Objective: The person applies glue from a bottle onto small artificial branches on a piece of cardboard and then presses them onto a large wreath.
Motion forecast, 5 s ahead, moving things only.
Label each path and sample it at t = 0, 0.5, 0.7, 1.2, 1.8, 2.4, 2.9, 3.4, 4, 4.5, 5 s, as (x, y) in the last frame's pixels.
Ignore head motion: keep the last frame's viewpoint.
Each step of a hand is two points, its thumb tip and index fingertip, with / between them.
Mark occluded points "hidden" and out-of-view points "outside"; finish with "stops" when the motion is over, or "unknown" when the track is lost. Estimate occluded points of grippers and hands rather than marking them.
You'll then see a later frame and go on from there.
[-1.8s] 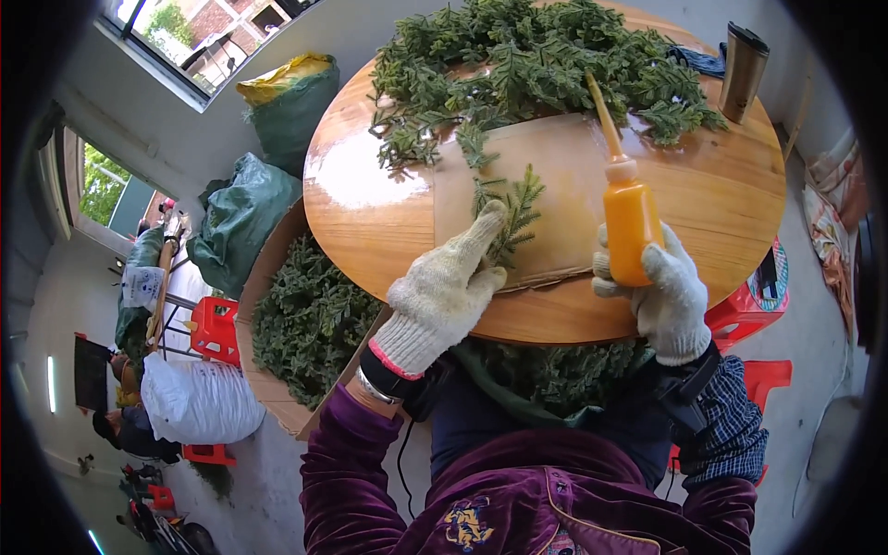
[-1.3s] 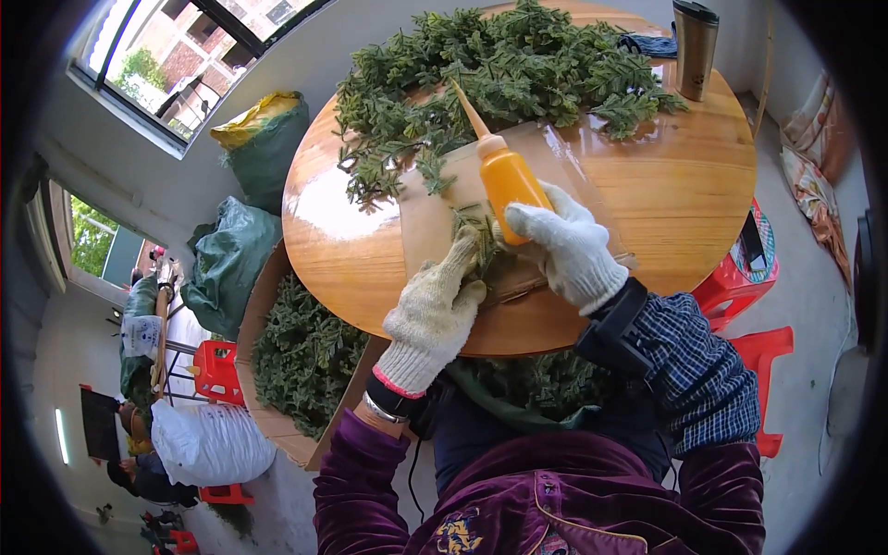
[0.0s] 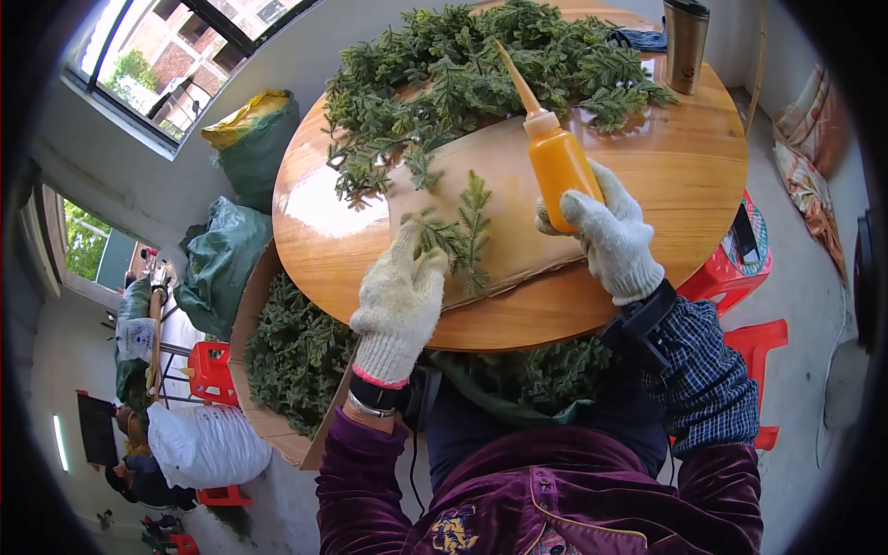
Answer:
orange glue squeeze bottle: (562, 171) (506, 154) (489, 192) (616, 130) (612, 246) (585, 252) (581, 268) (575, 286) (566, 292) (574, 275) (597, 283)
small artificial fir sprig: (441, 237) (464, 237) (456, 232) (439, 237) (486, 259) (479, 260) (478, 267) (478, 276) (485, 278) stops
small artificial fir sprig: (473, 222) (473, 222) (473, 222) (473, 222) (473, 222) (473, 222) (473, 222) (473, 222) (511, 208) (486, 226) (486, 226)
left hand: (435, 258)/(411, 221) (473, 277)/(447, 233) (462, 276)/(454, 247) (417, 267)/(404, 245) (440, 288)/(446, 236) (435, 263)/(445, 205) (434, 263)/(441, 207) (435, 279)/(428, 240) (462, 298)/(439, 245) (466, 291)/(451, 247) (465, 290)/(450, 248)
right hand: (569, 189)/(561, 161) (525, 168)/(505, 147) (491, 206)/(497, 186) (623, 143)/(609, 131) (626, 288)/(620, 217) (600, 282)/(587, 218) (594, 300)/(582, 236) (597, 325)/(575, 261) (594, 330)/(568, 268) (604, 302)/(577, 250) (633, 311)/(604, 255)

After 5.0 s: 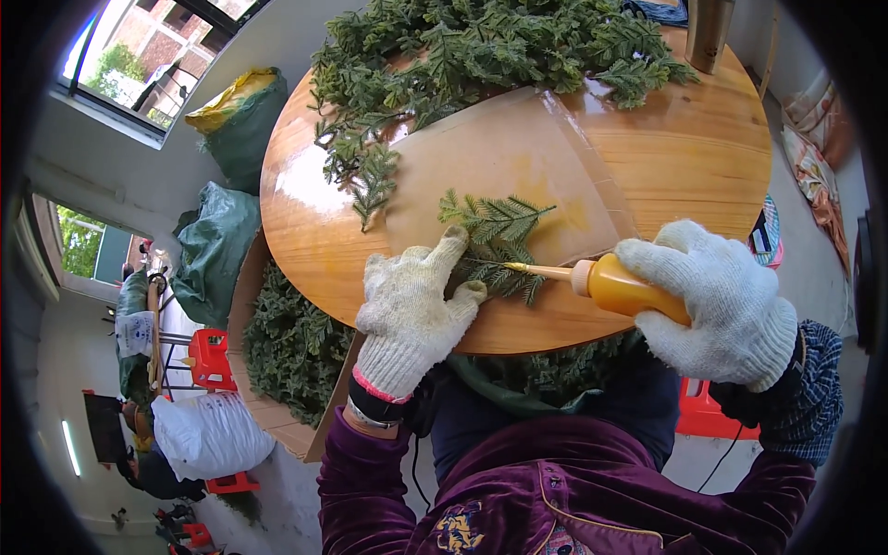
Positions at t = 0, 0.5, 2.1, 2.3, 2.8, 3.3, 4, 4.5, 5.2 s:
orange glue squeeze bottle: (623, 287) (653, 297) hidden (606, 246) (599, 247) (602, 251) (627, 320) (592, 320) (582, 321)
small artificial fir sprig: (499, 271) (499, 267) (505, 267) (522, 330) hidden hidden hidden hidden hidden
small artificial fir sprig: (494, 218) (494, 218) (494, 218) (494, 218) (494, 218) (513, 211) (486, 275) stops
left hand: (472, 284)/(454, 237) (469, 284)/(451, 234) (453, 270)/(459, 251) (470, 339)/(473, 329) (520, 372)/(512, 356) (478, 231)/(474, 176) (483, 309)/(454, 234) (492, 307)/(432, 235) (485, 301)/(441, 246)
right hand: (660, 320)/(634, 258) (675, 323)/(660, 270) unknown

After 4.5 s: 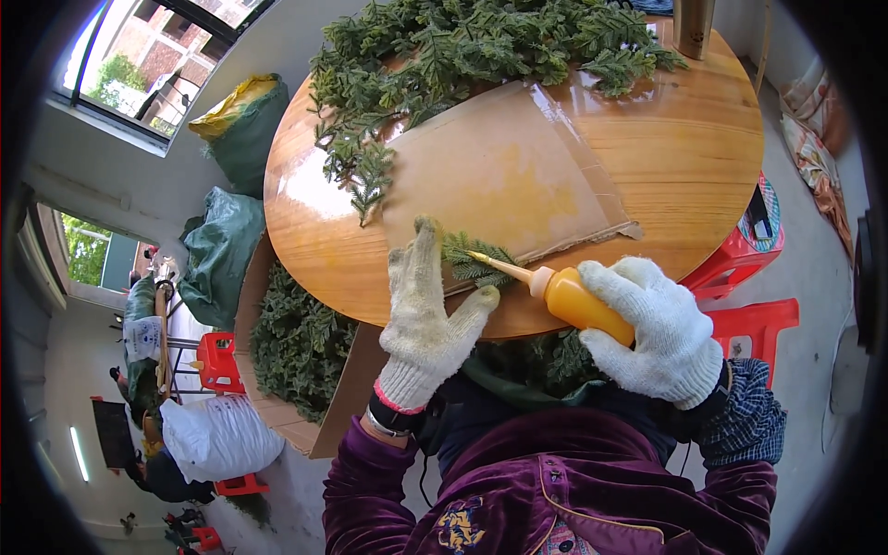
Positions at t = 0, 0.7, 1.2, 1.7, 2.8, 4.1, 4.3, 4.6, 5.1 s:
orange glue squeeze bottle: (583, 302) (571, 302) (586, 294) (604, 295) (656, 290) (651, 292) (686, 232) (608, 171) (613, 178)
small artificial fir sprig: (476, 261) (476, 266) (482, 268) (482, 268) (488, 267) (483, 264) (513, 255) (505, 252) (574, 376)
left hand: (486, 295)/(425, 226) (479, 289)/(434, 237) (482, 297)/(443, 245) (484, 298)/(444, 246) (482, 295)/(448, 245) (481, 287)/(449, 242) (490, 272)/(463, 238) (475, 272)/(459, 241) (538, 403)/(529, 377)
right hand: (598, 340)/(592, 273) (593, 346)/(573, 282) (610, 335)/(582, 277) (633, 330)/(604, 273) (684, 318)/(655, 267) (674, 316)/(656, 252) (703, 260)/(687, 197) (632, 169)/(604, 149) (641, 172)/(604, 162)

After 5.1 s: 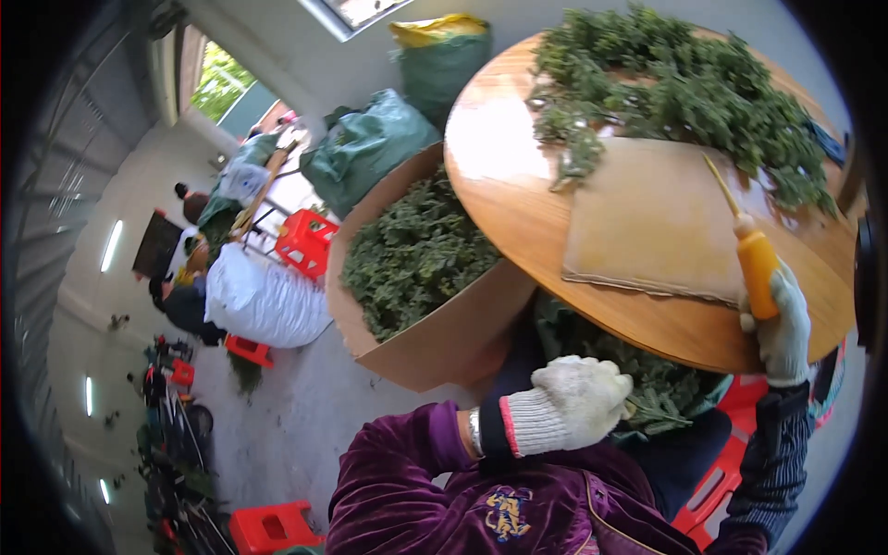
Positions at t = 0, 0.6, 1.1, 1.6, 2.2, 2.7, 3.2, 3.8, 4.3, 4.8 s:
orange glue squeeze bottle: (758, 268) (755, 264) (758, 265) (754, 262) (749, 261) (749, 225) (726, 297) (717, 316) (750, 278) (763, 337)
brown cardboard sheet: (658, 219) (658, 219) (658, 219) (658, 219) (658, 219) (658, 219) (658, 219) (658, 219) (658, 219) (675, 238)
small artificial fir sprig: (577, 161) (577, 161) (572, 159) (611, 217) (634, 230) (640, 227) (645, 232) (625, 228) (630, 240) (654, 262)
left hand: (613, 417)/(618, 391) (561, 208)/(565, 176) (552, 189)/(553, 166) (628, 275)/(620, 222) (641, 273)/(645, 244) (635, 277)/(647, 246) (645, 282)/(646, 256) (605, 263)/(610, 243) (609, 281)/(621, 259) (646, 308)/(646, 292)
right hand: (780, 274)/(756, 253) (775, 281)/(755, 247) (779, 277)/(756, 250) (772, 276)/(754, 249) (762, 277)/(750, 255) (764, 234)/(757, 213) (729, 320)/(740, 279) (715, 344)/(736, 299) (761, 292)/(767, 267) (776, 361)/(775, 317)

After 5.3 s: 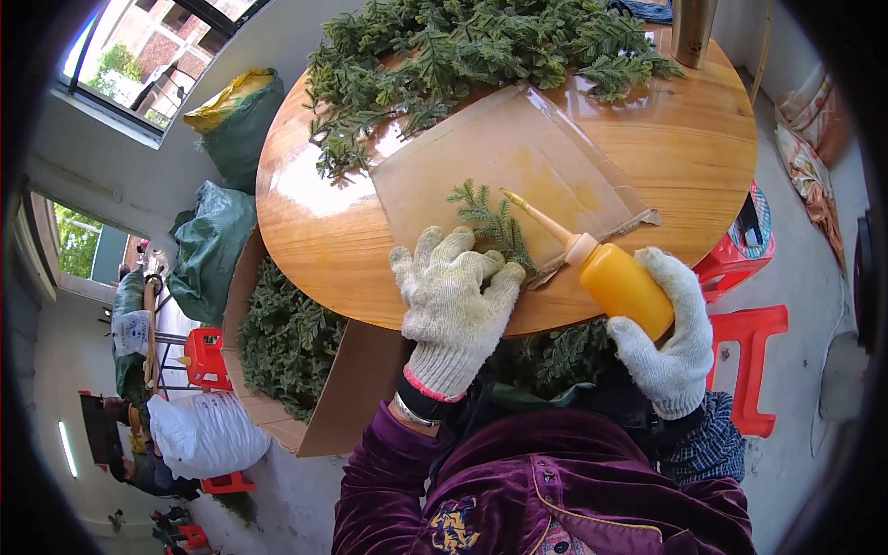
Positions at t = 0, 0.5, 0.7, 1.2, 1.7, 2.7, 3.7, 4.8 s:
orange glue squeeze bottle: (622, 286) (594, 288) (584, 287) (594, 286) (600, 268) (589, 251) (625, 270) (622, 270)
small artificial fir sprig: (493, 223) (491, 217) (495, 213) (500, 210) (505, 210) (507, 208) (515, 211) (515, 208)
left hand: (511, 272)/(495, 265) (514, 264)/(500, 263) (514, 266)/(499, 264) (501, 239)/(467, 190) (506, 238)/(463, 190) (510, 237)/(472, 192) (514, 241)/(484, 197) (513, 239)/(487, 196)
right hand: (615, 326)/(651, 262) (594, 323)/(621, 261) (586, 321)/(608, 260) (596, 322)/(616, 259) (604, 303)/(617, 238) (604, 283)/(599, 218) (629, 306)/(639, 239) (628, 304)/(636, 239)

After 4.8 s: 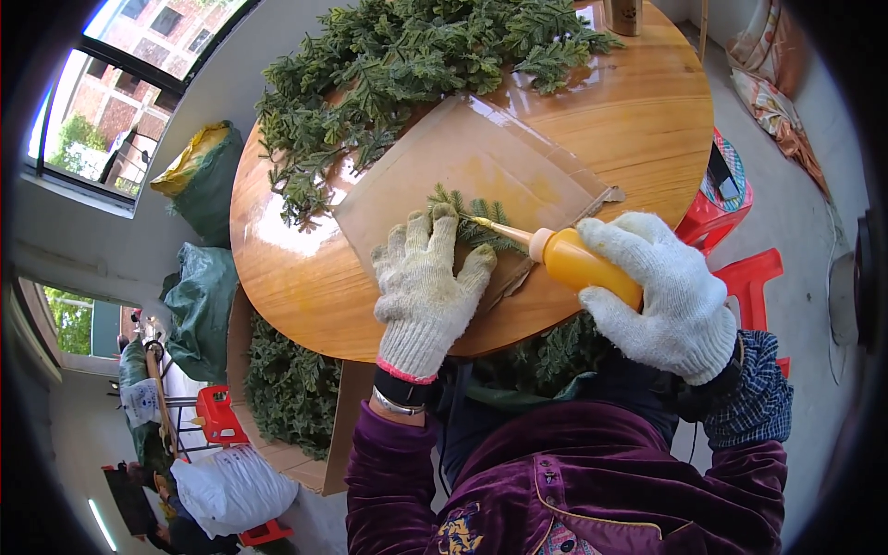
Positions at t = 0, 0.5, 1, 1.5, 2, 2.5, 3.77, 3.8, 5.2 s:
orange glue squeeze bottle: (586, 265) (600, 277) (614, 289) (630, 304) (669, 270) (581, 145) (535, 199) (541, 198) (565, 183)
brown cardboard sheet: (469, 203) (469, 203) (469, 203) (469, 203) (469, 203) (469, 203) (457, 255) (465, 249) (465, 249)
bunch of artificial fir sprigs: hidden hidden hidden (298, 199) (298, 199) (298, 199) (298, 199) (298, 199) (351, 202)
left hand: (477, 253)/(444, 216) (478, 253)/(446, 224) (481, 253)/(445, 220) (478, 251)/(442, 221) (478, 251)/(445, 221) (477, 258)/(444, 227) (507, 365)/(493, 346) (514, 364)/(501, 343) (314, 240)/(320, 212)

